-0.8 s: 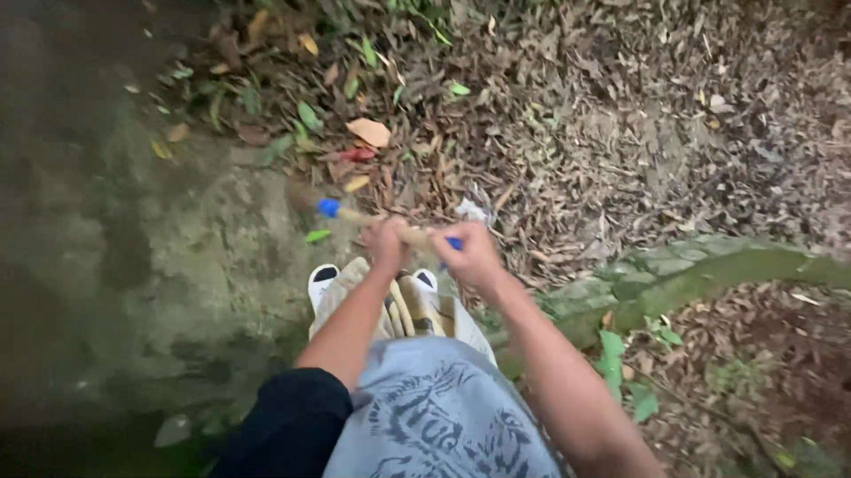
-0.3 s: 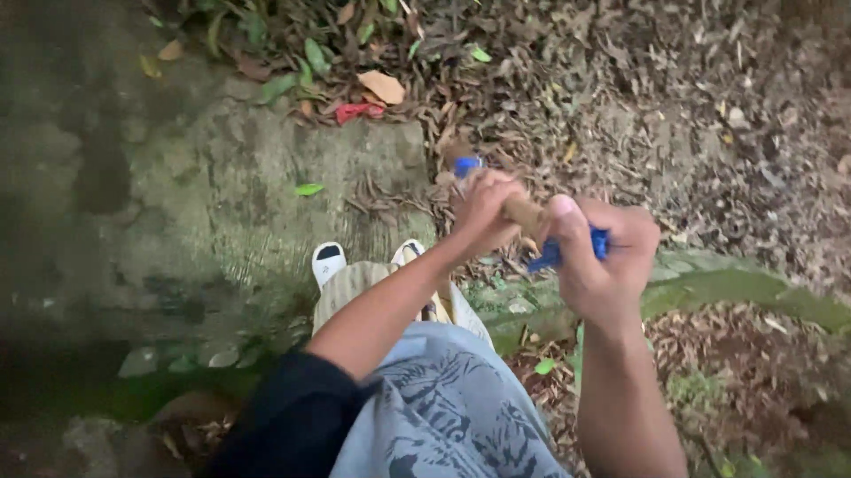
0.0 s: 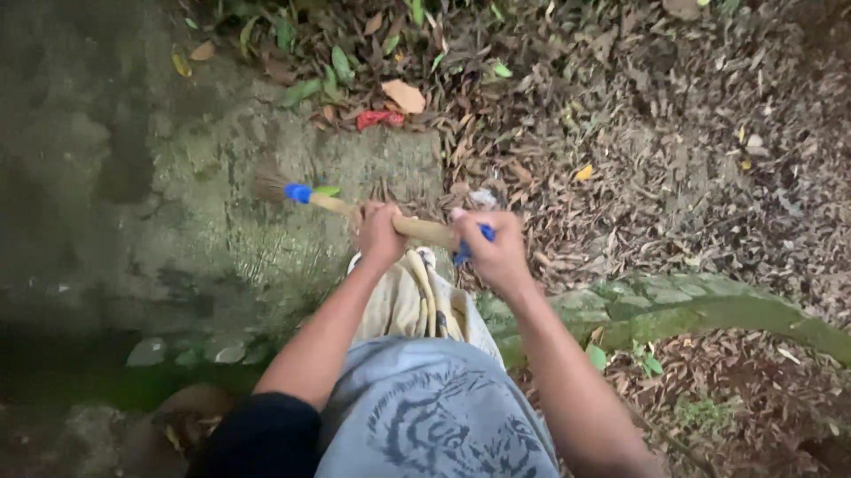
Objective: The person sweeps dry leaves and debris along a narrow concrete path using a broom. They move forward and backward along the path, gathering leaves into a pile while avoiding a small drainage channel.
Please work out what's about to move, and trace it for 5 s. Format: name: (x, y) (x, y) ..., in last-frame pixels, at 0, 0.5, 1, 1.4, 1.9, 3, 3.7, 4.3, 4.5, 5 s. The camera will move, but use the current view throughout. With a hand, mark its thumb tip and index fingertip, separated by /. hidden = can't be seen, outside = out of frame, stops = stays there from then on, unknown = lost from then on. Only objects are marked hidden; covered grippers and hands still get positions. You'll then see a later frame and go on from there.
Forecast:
wooden broom with blue ends: (366, 215) (516, 219) (484, 253) (451, 240) (483, 238) (383, 4) outside outside outside outside
red wrapper: (379, 119) (379, 119) (379, 119) (379, 119) (379, 119) (430, 81) (494, 98) stops
large tan leaf: (404, 96) (404, 96) (404, 96) (404, 96) (404, 96) (435, 56) (488, 77) stops
small green leaf: (327, 191) (360, 202) (386, 211) (436, 214) (436, 214) hidden hidden hidden hidden hidden
pile of dry leaves: (339, 69) (339, 69) (339, 69) (339, 69) (339, 69) outside outside outside outside outside
left hand: (410, 227)/(402, 221) (539, 243)/(536, 235) (529, 261)/(517, 259) (487, 256)/(485, 243) (514, 239)/(509, 226) (433, 36)/(440, 37) outside outside outside outside
right hand: (458, 222)/(459, 252) (562, 240)/(556, 280) (555, 270)/(560, 306) (542, 259)/(540, 301) (559, 251)/(542, 301) outside outside outside outside outside

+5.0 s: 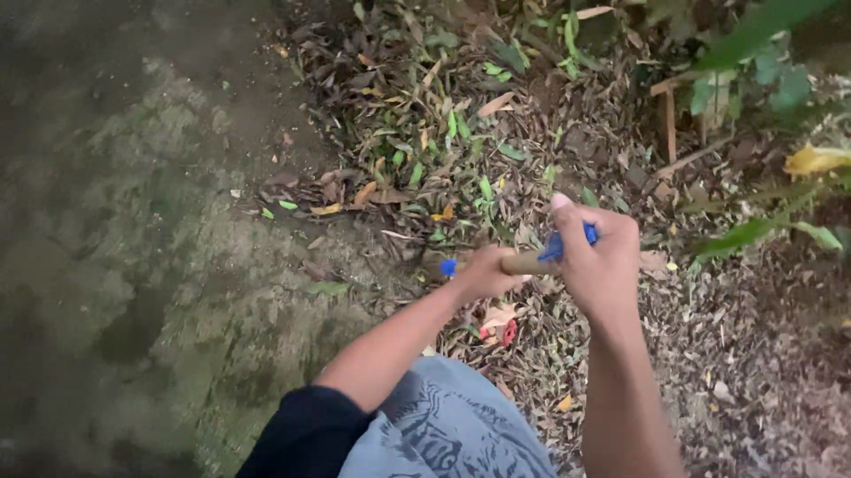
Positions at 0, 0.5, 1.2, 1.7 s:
wooden broom with blue ends: (492, 266) (369, 240) (432, 326) (225, 273)
pile of dry leaves: (392, 199) (392, 205) (346, 260) (262, 271)
left hand: (523, 281)/(515, 277) (400, 246)/(393, 235) (460, 332)/(467, 328) (287, 270)/(286, 260)
right hand: (555, 205)/(562, 258) (413, 220)/(423, 253) (397, 319)/(404, 356) (238, 303)/(248, 333)

